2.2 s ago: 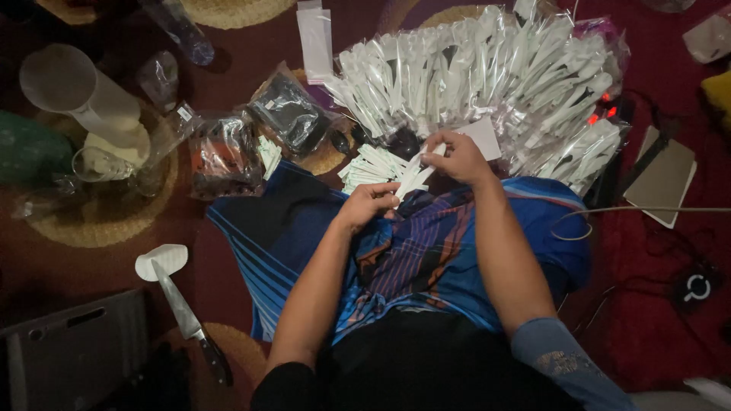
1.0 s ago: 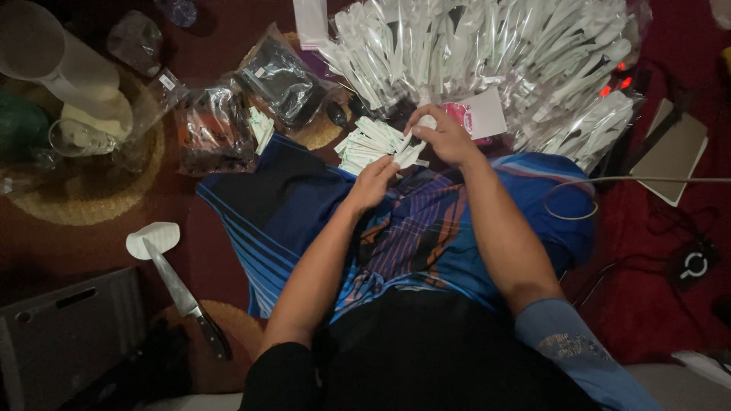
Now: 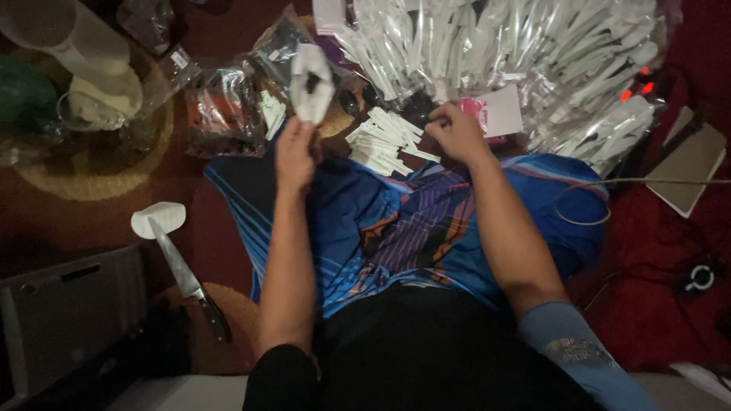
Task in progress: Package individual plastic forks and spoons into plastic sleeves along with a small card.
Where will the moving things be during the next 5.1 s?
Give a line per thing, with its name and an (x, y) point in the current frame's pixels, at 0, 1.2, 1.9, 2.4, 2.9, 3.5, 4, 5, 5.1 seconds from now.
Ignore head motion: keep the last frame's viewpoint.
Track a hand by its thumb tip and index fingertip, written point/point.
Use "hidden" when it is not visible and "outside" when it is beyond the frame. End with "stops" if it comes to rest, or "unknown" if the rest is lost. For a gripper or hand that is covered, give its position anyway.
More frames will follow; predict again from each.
white napkin and plastic cutlery bundle: (311, 87) (262, 90) (265, 87) (266, 85) (264, 85) (266, 82) (266, 79) (353, 62) (343, 56)
clear plastic sleeve: hidden hidden outside outside outside outside outside (433, 112) (446, 117)
left hand: (311, 124)/(318, 124) (268, 120)/(277, 123) (270, 117)/(279, 120) (272, 116)/(279, 118) (270, 115)/(279, 119) (272, 115)/(278, 119) (272, 112)/(272, 122) (352, 91)/(354, 102) (340, 76)/(341, 85)
right hand: (426, 129)/(430, 117) (320, 13)/(320, 12) (328, 13)/(327, 10) (328, 26)/(321, 19) (324, 46)/(328, 31) outside outside (427, 122)/(428, 112) (448, 110)/(450, 102)

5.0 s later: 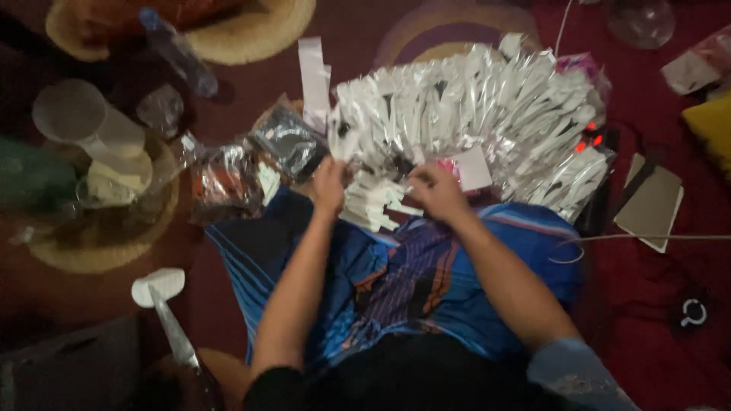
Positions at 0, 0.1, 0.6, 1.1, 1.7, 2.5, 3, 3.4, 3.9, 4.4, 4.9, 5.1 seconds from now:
white napkin and plastic cutlery bundle: (342, 136) (333, 132) (331, 136) (315, 137) (373, 172) (378, 172) (370, 168) (372, 165) (382, 166) (399, 180) (393, 190) (395, 188)
clear plastic sleeve: (413, 174) (426, 177) (450, 160) (452, 160) (401, 177) (403, 177) (405, 174) (404, 173) (404, 169) (418, 166) (436, 160) (437, 159)
left hand: (342, 160)/(344, 169) (331, 148)/(332, 155) (329, 160)/(331, 162) (321, 165)/(326, 169) (372, 197)/(374, 211) (378, 192)/(379, 208) (369, 197)/(377, 198) (374, 195)/(380, 196) (376, 191)/(381, 200) (388, 204)/(392, 208) (378, 212)/(380, 220) (378, 209)/(381, 216)
right hand: (409, 182)/(409, 174) (427, 171)/(428, 164) (461, 147)/(465, 142) (458, 147)/(461, 143) (399, 194)/(396, 172) (397, 186)/(397, 179) (407, 174)/(413, 171) (403, 177)/(408, 173) (399, 186)/(409, 172) (411, 179)/(409, 177) (436, 152)/(435, 150) (434, 154)/(433, 153)

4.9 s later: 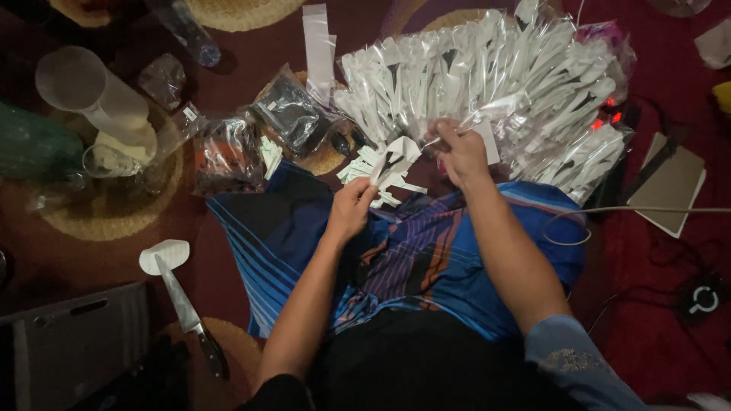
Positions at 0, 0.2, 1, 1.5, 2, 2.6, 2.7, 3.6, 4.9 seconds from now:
white napkin and plastic cutlery bundle: (393, 163) (395, 161) (396, 167) (396, 169) (395, 166) (392, 155) (394, 151) (400, 149) (406, 147)
clear plastic sleeve: (440, 134) (440, 132) (429, 139) (422, 139) (414, 142) (399, 143) (399, 141) (407, 136) (411, 140)
left hand: (377, 186)/(379, 194) (377, 182)/(380, 190) (377, 185)/(373, 197) (376, 188)/(376, 199) (382, 188)/(387, 194) (383, 179)/(369, 168) (384, 178)/(371, 166) (382, 187)/(372, 176) (377, 182)/(377, 179)
right hand: (439, 125)/(438, 123) (437, 127)/(436, 126) (430, 133)/(423, 129) (421, 139)/(420, 133) (404, 155)/(408, 152) (383, 176)/(386, 166) (386, 169)/(387, 165) (387, 163)/(395, 170) (401, 151)/(404, 146)

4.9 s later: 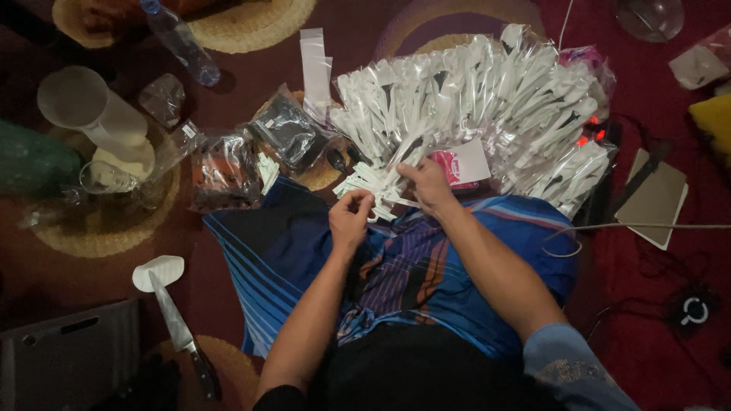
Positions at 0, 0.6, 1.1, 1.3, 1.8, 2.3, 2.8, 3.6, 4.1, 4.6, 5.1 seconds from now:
white napkin and plastic cutlery bundle: (400, 163) (397, 166) (400, 160) (393, 163) (400, 157) (383, 168) (392, 159) hidden hidden hidden hidden
clear plastic sleeve: (404, 156) (400, 160) (402, 157) (395, 159) (402, 154) (384, 164) (393, 154) hidden hidden hidden hidden
left hand: (372, 197)/(371, 194) (378, 200)/(374, 195) (372, 195)/(371, 190) (369, 192)/(366, 184) (364, 190)/(366, 190) (376, 200)/(373, 196) (381, 201)/(381, 197) (386, 212)/(385, 211) (391, 215)/(388, 213) (382, 210)/(381, 209) (361, 200)/(359, 193)
right hand: (394, 167)/(398, 162) (384, 175)/(391, 176) (386, 171)/(395, 175) (387, 181)/(392, 177) (390, 170)/(397, 164) (379, 190)/(380, 181) (386, 179)/(392, 175) (426, 125)/(428, 115) (436, 250)/(386, 250) (443, 358)/(378, 328) (417, 226)/(417, 207)

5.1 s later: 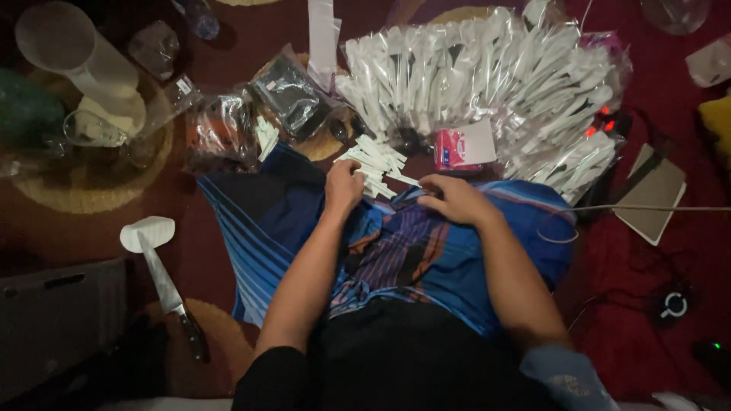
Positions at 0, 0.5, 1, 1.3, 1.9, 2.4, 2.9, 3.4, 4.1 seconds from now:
clear plastic sleeve: hidden hidden hidden hidden hidden (347, 94) (405, 133) (429, 150) (429, 154)
left hand: (361, 172)/(359, 165) (366, 175)/(364, 169) (366, 176)/(363, 170) (364, 160)/(361, 153) (373, 118)/(366, 112) (366, 117)/(366, 117) (403, 118)/(403, 117) (414, 163)/(415, 156) (418, 167)/(416, 160)
right hand: (418, 202)/(419, 183) (413, 213)/(414, 197) (413, 211)/(413, 196) (412, 212)/(413, 197) (411, 209)/(411, 196) (412, 210)/(412, 195) (423, 163)/(416, 158) (447, 159)/(430, 139) (433, 155)/(436, 150)

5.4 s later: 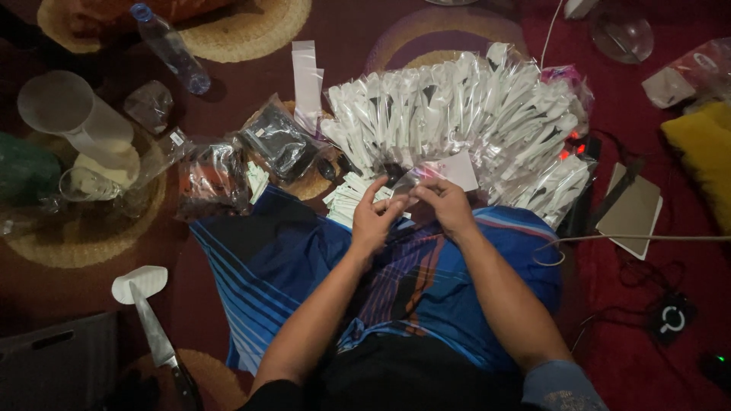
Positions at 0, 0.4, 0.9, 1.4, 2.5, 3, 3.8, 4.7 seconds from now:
clear plastic sleeve: (408, 185) (417, 183) (399, 180) (419, 193) (419, 188) (431, 200) (433, 192) (438, 190)
left hand: (403, 205)/(388, 179) (410, 211)/(399, 182) (398, 208)/(404, 185) (409, 224)/(410, 196) (410, 229)/(413, 205) (414, 230)/(419, 211) (407, 240)/(418, 223) (331, 172)/(329, 177)
right hand: (413, 189)/(414, 182) (412, 192)/(414, 184) (408, 189)/(405, 192) (411, 196)/(409, 183) (417, 185)/(417, 187) (439, 174)/(426, 178) (428, 183)/(427, 176) (462, 161)/(440, 160)

